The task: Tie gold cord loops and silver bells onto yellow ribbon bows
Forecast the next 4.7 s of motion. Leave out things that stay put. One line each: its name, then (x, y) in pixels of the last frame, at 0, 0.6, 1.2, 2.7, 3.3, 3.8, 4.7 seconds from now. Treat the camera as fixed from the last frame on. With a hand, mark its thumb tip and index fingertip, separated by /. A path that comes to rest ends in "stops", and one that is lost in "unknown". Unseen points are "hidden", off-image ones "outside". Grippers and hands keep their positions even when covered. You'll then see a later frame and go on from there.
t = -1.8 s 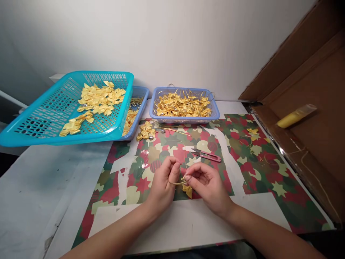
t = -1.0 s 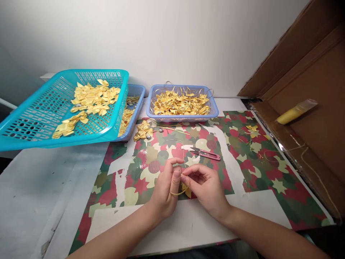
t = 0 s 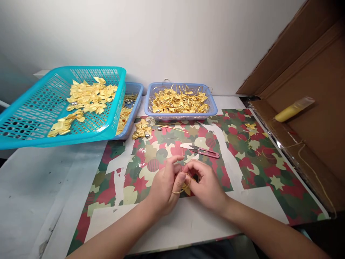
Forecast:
gold cord loop: (181, 191) (191, 179) hidden (192, 185) (189, 183) (187, 182) (187, 177)
left hand: (183, 171)/(184, 160) (184, 174)/(186, 169) (183, 176)/(190, 174) (186, 177)/(186, 175) (185, 174)/(186, 176) (185, 174)/(186, 176) (185, 173)/(187, 173)
right hand: (182, 173)/(185, 178) (187, 168)/(189, 173) (185, 174)/(190, 176) (191, 174)/(189, 181) (192, 172)/(189, 178) (192, 172)/(188, 177) (193, 168)/(190, 174)

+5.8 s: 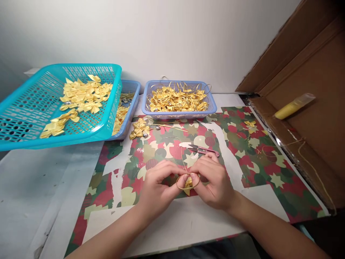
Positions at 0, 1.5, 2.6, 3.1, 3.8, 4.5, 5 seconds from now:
yellow ribbon bow with silver bell: (188, 185) (186, 183) (186, 172) (186, 171) stops
left hand: (187, 178)/(189, 178) (185, 188)/(179, 186) (190, 176)/(184, 172) (190, 176)/(187, 173) (185, 175)/(187, 174) (192, 176)/(188, 172) (190, 175)/(187, 175)

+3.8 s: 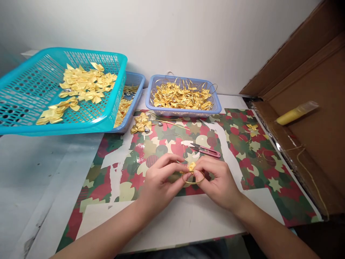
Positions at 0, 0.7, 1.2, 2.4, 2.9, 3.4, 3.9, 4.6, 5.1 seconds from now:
gold cord loop: (194, 179) (191, 179) (188, 178) (184, 170) (185, 180) (181, 172) (184, 173) (181, 169) (169, 157)
yellow ribbon bow with silver bell: (191, 168) (188, 169) (190, 167) (186, 169) (189, 183) (183, 172) (187, 170) (186, 170) (172, 157)
needle with yellow thread: hidden hidden hidden (183, 157) (184, 164) (208, 173) (225, 176) (233, 196) (193, 190)
left hand: (187, 173)/(189, 173) (194, 175)/(190, 170) (192, 174)/(188, 174) (188, 177)/(185, 183) (188, 188)/(187, 192) (182, 175)/(180, 178) (179, 171)/(182, 175) (185, 170)/(183, 174) (173, 153)/(164, 159)
right hand: (195, 171)/(196, 182) (194, 170)/(197, 181) (191, 172)/(194, 182) (194, 171)/(186, 169) (192, 177)/(192, 188) (248, 176)/(245, 186) (274, 173)/(269, 182) (291, 197)/(301, 212) (201, 181)/(203, 187)

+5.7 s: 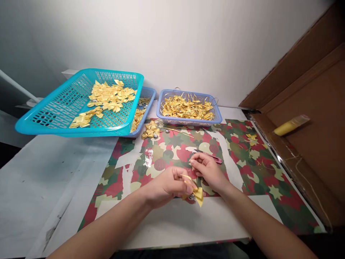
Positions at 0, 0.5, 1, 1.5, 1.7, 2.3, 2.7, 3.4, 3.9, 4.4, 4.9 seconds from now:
gold cord loop: (187, 178) (180, 165) (181, 166) (180, 167) (181, 167) (182, 168) (181, 168) (179, 169) (181, 169) (179, 171) (178, 176)
yellow ribbon bow with silver bell: (195, 195) (186, 170) (187, 169) (187, 170) (187, 170) (187, 171) (187, 172) stops
needle with yellow thread: (192, 166) (202, 169) (193, 172) (193, 173) (193, 174) (194, 175) (194, 175) hidden hidden hidden hidden
left hand: (195, 192)/(187, 189) (188, 168)/(181, 172) (188, 166)/(181, 171) (189, 168)/(182, 172) (189, 169)/(182, 172) (190, 170)/(183, 173) (190, 171)/(184, 173) (189, 172)/(185, 173) (191, 172)/(184, 173) (191, 173)/(184, 175) (190, 169)/(184, 174)
right hand: (188, 159)/(191, 163) (205, 161)/(203, 167) (199, 173)/(194, 181) (198, 174)/(194, 182) (199, 174)/(196, 183) (200, 175)/(197, 183) (200, 174)/(199, 184) (200, 175)/(201, 185) (201, 174)/(199, 184) (201, 175)/(199, 186) (201, 172)/(192, 176)

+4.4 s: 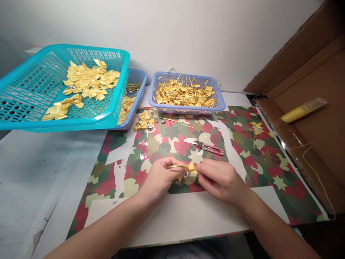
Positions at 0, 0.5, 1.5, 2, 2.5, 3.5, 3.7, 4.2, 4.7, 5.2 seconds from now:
gold cord loop: (177, 167) (176, 172) (175, 169) (176, 165) (177, 162) (176, 162) (178, 165) (175, 170) (175, 169) (186, 182)
yellow ribbon bow with silver bell: (189, 169) (188, 169) (188, 165) (188, 166) (188, 166) (187, 164) (188, 164) (185, 162) (185, 161) (188, 171)
left hand: (191, 169)/(183, 171) (189, 164)/(182, 170) (189, 163)/(182, 168) (186, 164)/(181, 167) (187, 163)/(180, 167) (188, 164)/(181, 167) (189, 164)/(183, 167) (184, 162)/(182, 166) (182, 160)/(180, 163) (190, 171)/(189, 175)
right hand: (202, 171)/(199, 182) (202, 167)/(192, 171) (199, 167)/(191, 174) (197, 168)/(191, 175) (194, 169)/(190, 174) (190, 167)/(188, 173) (190, 167)/(187, 172) (196, 168)/(192, 160) (197, 177)/(195, 183) (195, 170)/(191, 171)

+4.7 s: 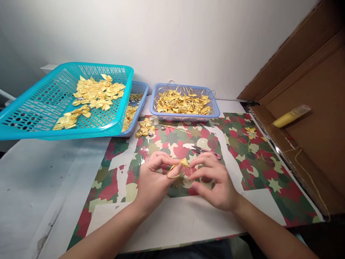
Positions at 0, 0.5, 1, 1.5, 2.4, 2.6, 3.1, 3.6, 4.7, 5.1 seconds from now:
gold cord loop: (175, 172) (185, 184) (185, 182) (181, 174) (180, 169) (182, 171) (179, 162) (179, 165) (176, 164) (173, 162)
yellow ribbon bow with silver bell: (184, 165) (187, 174) (187, 173) (187, 168) (185, 170) (187, 174) (182, 175) (184, 173) (182, 164) (180, 161)
needle with yellow thread: hidden hidden hidden hidden (216, 146) (199, 143) (181, 151) (180, 152) (187, 187) (191, 186)
left hand: (181, 164)/(179, 167) (189, 174)/(187, 177) (187, 173)/(186, 177) (185, 170)/(184, 171) (189, 170)/(182, 171) (190, 174)/(182, 174) (187, 173)/(179, 174) (188, 170)/(180, 173) (184, 163)/(178, 165) (180, 160)/(177, 161)
right hand: (195, 180)/(193, 185) (193, 173)/(189, 174) (194, 170)/(189, 176) (203, 168)/(201, 174) (246, 127)/(247, 132) (200, 115)/(203, 120) (191, 171)/(185, 171) (186, 164)/(186, 172) (218, 178)/(215, 187) (209, 197)/(209, 202)

